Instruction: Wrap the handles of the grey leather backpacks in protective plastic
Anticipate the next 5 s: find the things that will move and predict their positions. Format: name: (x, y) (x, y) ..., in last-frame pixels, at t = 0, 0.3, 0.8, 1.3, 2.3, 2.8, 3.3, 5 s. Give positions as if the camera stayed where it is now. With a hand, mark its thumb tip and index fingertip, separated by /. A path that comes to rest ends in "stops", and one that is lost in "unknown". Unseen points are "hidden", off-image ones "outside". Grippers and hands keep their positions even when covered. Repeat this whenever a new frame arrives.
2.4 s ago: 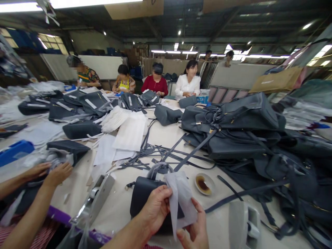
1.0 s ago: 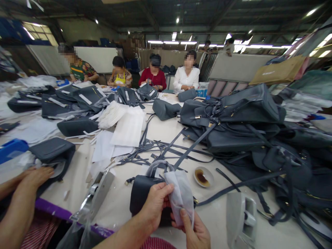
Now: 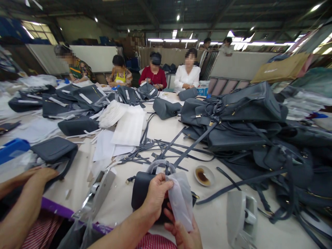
grey leather backpack with wrapped handle: (151, 195) (152, 195) (157, 194) (157, 198) (154, 207) (159, 202) (163, 195) (161, 197)
translucent plastic wrap sheet: (181, 201) (182, 200) (173, 204) (156, 202) (156, 195) (162, 189) (160, 199) (160, 179)
left hand: (174, 183)/(169, 183) (176, 185)/(173, 183) (173, 178)/(173, 181) (165, 185)/(164, 187) (158, 193)/(162, 193) (162, 191)/(161, 187) (167, 187)/(163, 184) (159, 178)/(160, 181)
right hand: (178, 219)/(178, 204) (180, 209)/(180, 207) (179, 222)/(172, 209) (171, 217)/(167, 197) (161, 190)/(162, 193) (162, 191)/(159, 191) (174, 181)/(167, 182) (179, 195)/(182, 205)

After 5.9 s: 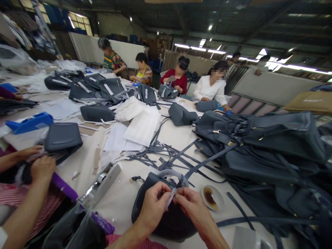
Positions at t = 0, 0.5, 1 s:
grey leather backpack with wrapped handle: (167, 213) (167, 217) (167, 220)
left hand: (170, 194)/(172, 196) (168, 194)/(161, 197) (172, 196)/(160, 197)
right hand: (173, 194)/(174, 197) (171, 192)/(172, 186) (176, 196)/(171, 185)

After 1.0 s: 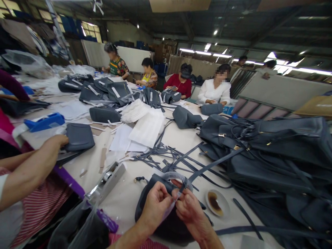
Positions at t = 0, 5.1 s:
grey leather backpack with wrapped handle: (171, 219) (186, 125)
left hand: (176, 195)/(164, 197) (166, 222)/(174, 190)
right hand: (180, 195)/(175, 185) (174, 154)/(176, 161)

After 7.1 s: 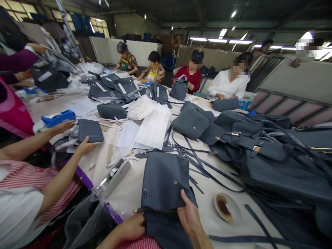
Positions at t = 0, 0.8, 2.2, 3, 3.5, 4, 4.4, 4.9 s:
grey leather backpack: (167, 194) (168, 195) (169, 203) (168, 203) (167, 201) stops
left hand: (150, 233)/(154, 236) (170, 198)/(171, 198) (149, 227)/(146, 235) (131, 222)/(136, 223) (137, 228)/(139, 234) (140, 225)/(141, 231) (140, 227)/(142, 229) (141, 223)/(147, 215)
right hand: (181, 188)/(180, 185) (180, 203)/(174, 199) (170, 216)/(164, 228) (141, 218)/(144, 221) (140, 218)/(144, 224) (140, 218)/(144, 226) (140, 219)/(145, 226) (141, 217)/(144, 220)

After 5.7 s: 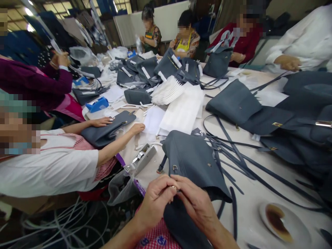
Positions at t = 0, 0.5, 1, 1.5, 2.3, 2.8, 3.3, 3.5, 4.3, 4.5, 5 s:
grey leather backpack: (193, 173) (198, 178) (196, 179) (196, 181) (193, 181) (193, 186) (194, 186) (193, 188) (192, 188) (189, 187) (193, 189)
left hand: (176, 187)/(180, 192) (176, 192)/(181, 191) (171, 192)/(179, 197) (170, 189)/(176, 196) (172, 194)/(172, 203) (169, 207)/(171, 212) (168, 213)/(167, 216) (163, 205)/(163, 214) (176, 212)/(173, 219) (184, 229)/(178, 235) (171, 215)/(171, 215)
right hand: (179, 190)/(169, 186) (183, 194)/(184, 203) (180, 197)/(181, 205) (181, 199)/(182, 209) (180, 201)/(182, 211) (176, 212)/(178, 217) (177, 216)/(179, 223) (177, 214)/(179, 223) (174, 220)/(177, 224) (174, 214)/(177, 223) (175, 213)/(180, 223)

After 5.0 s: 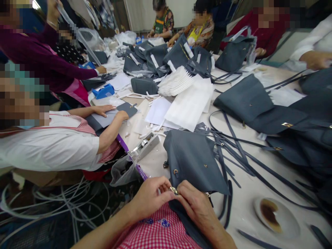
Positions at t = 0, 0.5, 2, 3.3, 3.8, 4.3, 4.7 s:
grey leather backpack: (194, 174) (194, 175) (192, 178) (206, 206) (218, 226) (212, 218) (208, 214)
left hand: (172, 194)/(171, 195) (173, 187)/(170, 194) (161, 198)/(162, 200) (163, 170)/(166, 176) (214, 212)/(228, 208) (217, 207)/(218, 220) (212, 208)/(222, 216)
right hand: (175, 193)/(179, 202) (175, 195)/(177, 204) (172, 197)/(175, 201) (242, 233)/(233, 237) (247, 248)/(235, 247) (229, 218)/(233, 237) (227, 212)/(225, 227)

